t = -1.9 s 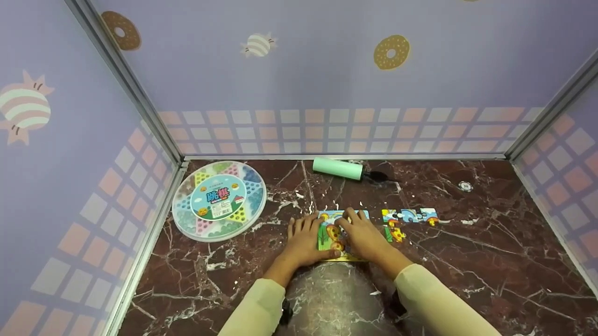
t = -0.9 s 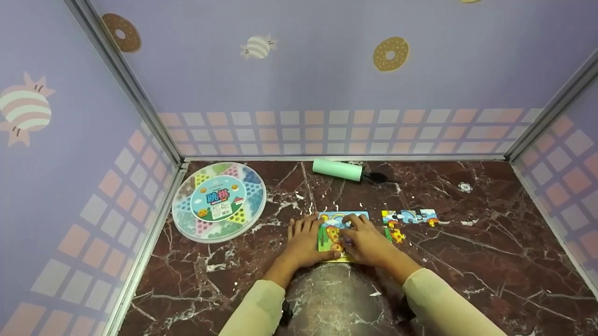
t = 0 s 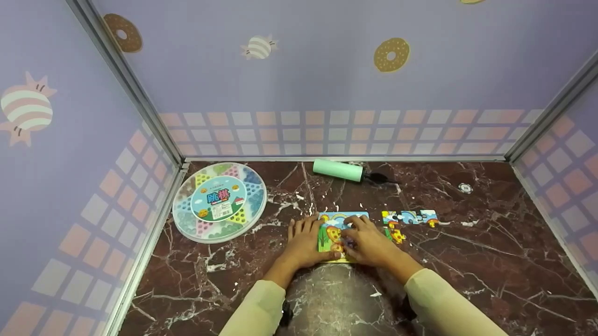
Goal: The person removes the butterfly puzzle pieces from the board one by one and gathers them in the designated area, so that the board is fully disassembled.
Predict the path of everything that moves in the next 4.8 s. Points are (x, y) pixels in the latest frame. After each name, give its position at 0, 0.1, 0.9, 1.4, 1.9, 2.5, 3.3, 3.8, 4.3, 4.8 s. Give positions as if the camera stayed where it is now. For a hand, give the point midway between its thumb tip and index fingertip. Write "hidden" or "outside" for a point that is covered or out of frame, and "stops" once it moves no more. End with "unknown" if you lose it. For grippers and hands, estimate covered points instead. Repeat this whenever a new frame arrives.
purple butterfly body puzzle piece: (348, 241) (349, 242) (352, 244) (351, 244) (352, 242) (363, 239) (385, 236) (403, 237) (416, 240) (417, 240)
right hand: (338, 237) (339, 238) (341, 239) (342, 238) (343, 239) (354, 236) (379, 233) (393, 233) (407, 238) (410, 239)

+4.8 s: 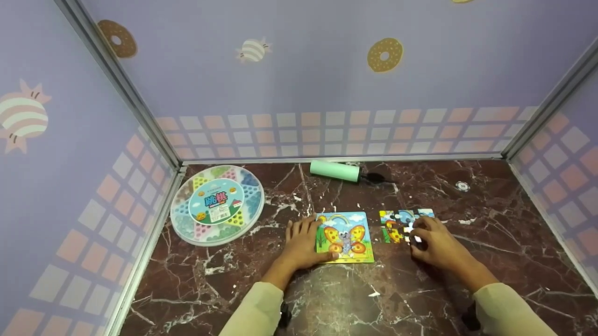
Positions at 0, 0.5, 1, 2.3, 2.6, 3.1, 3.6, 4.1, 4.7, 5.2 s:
right hand: (408, 238) (405, 238) (406, 238) (407, 241) (405, 238) (387, 228) (363, 233) (353, 236) stops

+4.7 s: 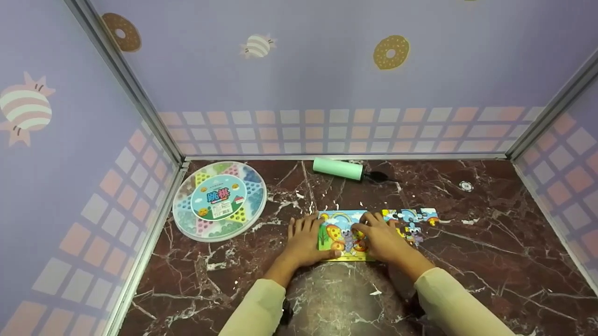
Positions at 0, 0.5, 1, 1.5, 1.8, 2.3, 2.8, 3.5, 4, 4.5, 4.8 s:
yellow wing puzzle piece: (361, 233) (360, 234) (360, 234) (359, 234) (360, 234) (362, 233) (378, 232) (427, 231) (436, 234) stops
right hand: (352, 232) (352, 232) (351, 234) (352, 232) (352, 232) (353, 230) (369, 228) (417, 227) (430, 234) (428, 231) (405, 225)

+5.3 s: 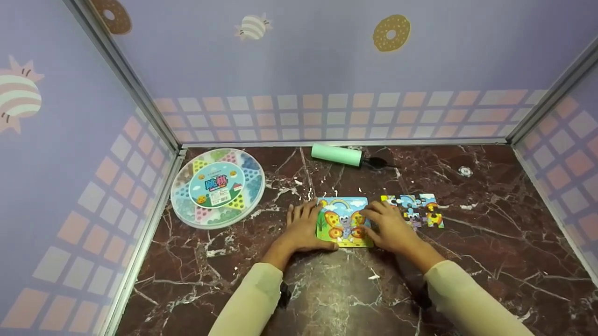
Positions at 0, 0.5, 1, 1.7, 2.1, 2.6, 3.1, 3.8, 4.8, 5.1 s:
green corner puzzle piece: (325, 236) (325, 236) (325, 236) (325, 233) (326, 233) (328, 231) (340, 227) (372, 230) (392, 238) (394, 238)
right hand: (354, 216) (327, 227) (323, 227) (325, 227) (323, 227) (324, 229) (335, 222) (367, 233) (384, 238) (371, 229)

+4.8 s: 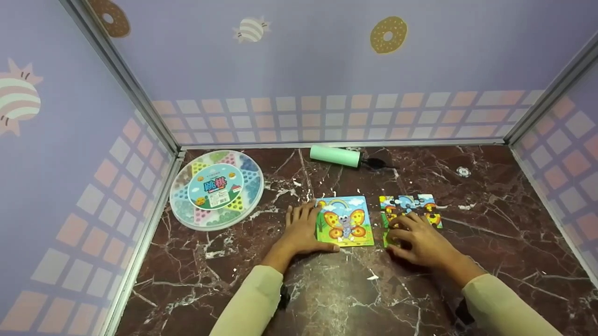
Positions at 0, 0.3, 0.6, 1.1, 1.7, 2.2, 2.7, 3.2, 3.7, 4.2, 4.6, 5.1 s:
orange and green edge puzzle piece: (344, 238) (344, 238) (344, 238) (344, 238) (341, 238) (341, 237) (341, 237) (341, 236) (350, 233) (367, 231) (381, 228) (401, 231)
right hand: (382, 238) (369, 230) (351, 229) (335, 232) (332, 237) (330, 235) (332, 236) (333, 235) (345, 230) (361, 225) (375, 224) (395, 226)

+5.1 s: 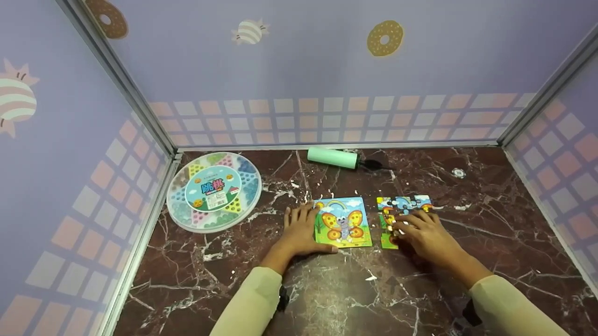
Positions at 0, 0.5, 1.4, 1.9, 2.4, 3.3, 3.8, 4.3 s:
orange and green edge puzzle piece: (399, 231) (404, 238) (414, 241) stops
right hand: (392, 227) (403, 235) (385, 229) (355, 228) (344, 230) stops

